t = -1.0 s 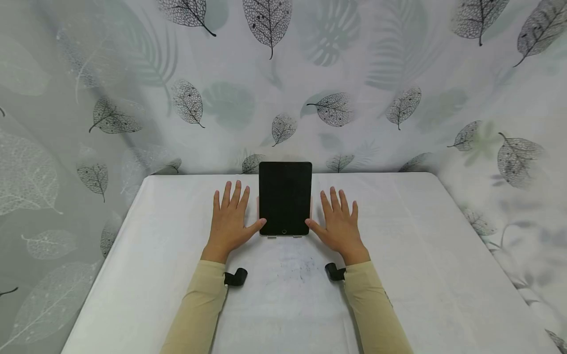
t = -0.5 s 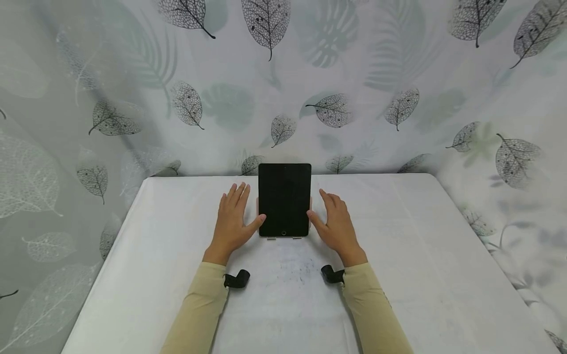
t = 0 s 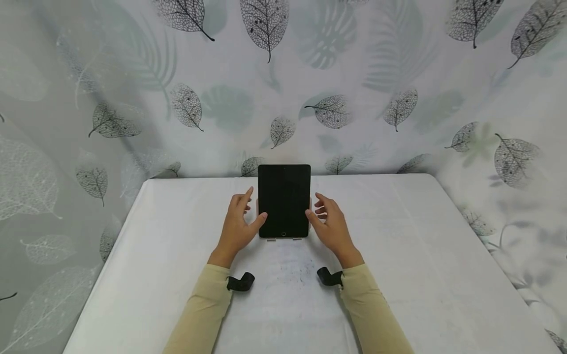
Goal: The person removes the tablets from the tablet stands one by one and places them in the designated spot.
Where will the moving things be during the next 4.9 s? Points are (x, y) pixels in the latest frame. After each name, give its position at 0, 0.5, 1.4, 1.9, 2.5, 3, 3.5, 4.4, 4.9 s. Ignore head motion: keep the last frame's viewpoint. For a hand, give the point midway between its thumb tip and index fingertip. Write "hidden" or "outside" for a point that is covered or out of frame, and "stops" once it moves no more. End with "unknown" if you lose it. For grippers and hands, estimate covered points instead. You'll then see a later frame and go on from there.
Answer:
black tablet: (283, 202) (283, 202) (284, 201) (284, 202) (284, 200) (278, 192) (263, 186) (226, 196) (219, 209)
left hand: (262, 200) (265, 203) (263, 217) (263, 220) (263, 220) (257, 211) (241, 205) (201, 212) (195, 221)
right hand: (313, 202) (310, 204) (310, 215) (309, 220) (311, 218) (305, 210) (292, 204) (249, 222) (243, 229)

